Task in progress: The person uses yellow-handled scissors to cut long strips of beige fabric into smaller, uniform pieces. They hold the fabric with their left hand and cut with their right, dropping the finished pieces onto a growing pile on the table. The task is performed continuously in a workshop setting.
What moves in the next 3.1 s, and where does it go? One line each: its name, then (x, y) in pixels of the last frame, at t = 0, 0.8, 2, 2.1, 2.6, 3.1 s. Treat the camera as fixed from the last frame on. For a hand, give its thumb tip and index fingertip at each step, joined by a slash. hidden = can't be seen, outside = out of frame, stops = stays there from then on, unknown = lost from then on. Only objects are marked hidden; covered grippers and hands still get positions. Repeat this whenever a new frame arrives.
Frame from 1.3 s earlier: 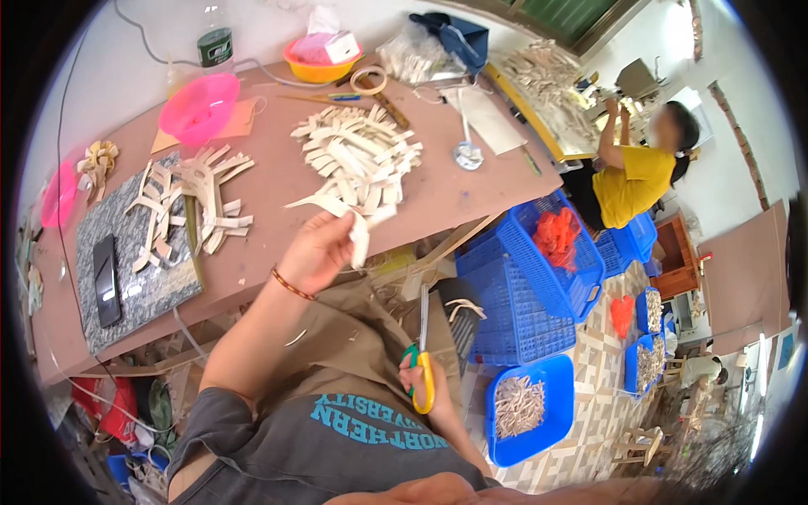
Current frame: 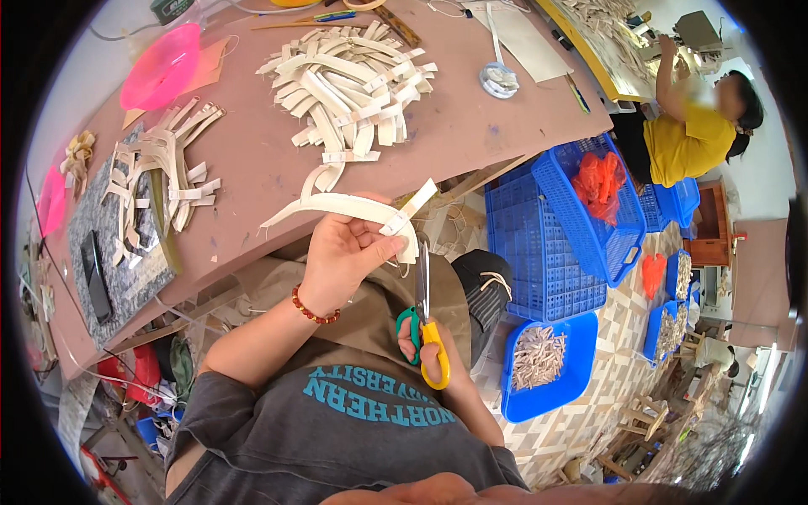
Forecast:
yellow and green handled scissors: (425, 326) (425, 330) (416, 340) (415, 340) (415, 342) (420, 346)
curved beige fabric strip: (357, 207) (360, 220) (333, 229) stops
left hand: (397, 242)/(388, 205) (401, 259)/(393, 219) (380, 280)/(384, 269) (380, 284)/(380, 276) (377, 290)/(378, 285) (372, 290)/(380, 284)
right hand: (425, 344)/(404, 336) (439, 356)/(405, 348) (408, 364)/(410, 360) (405, 364)/(408, 358) (411, 373)/(406, 360) (410, 374)/(416, 364)

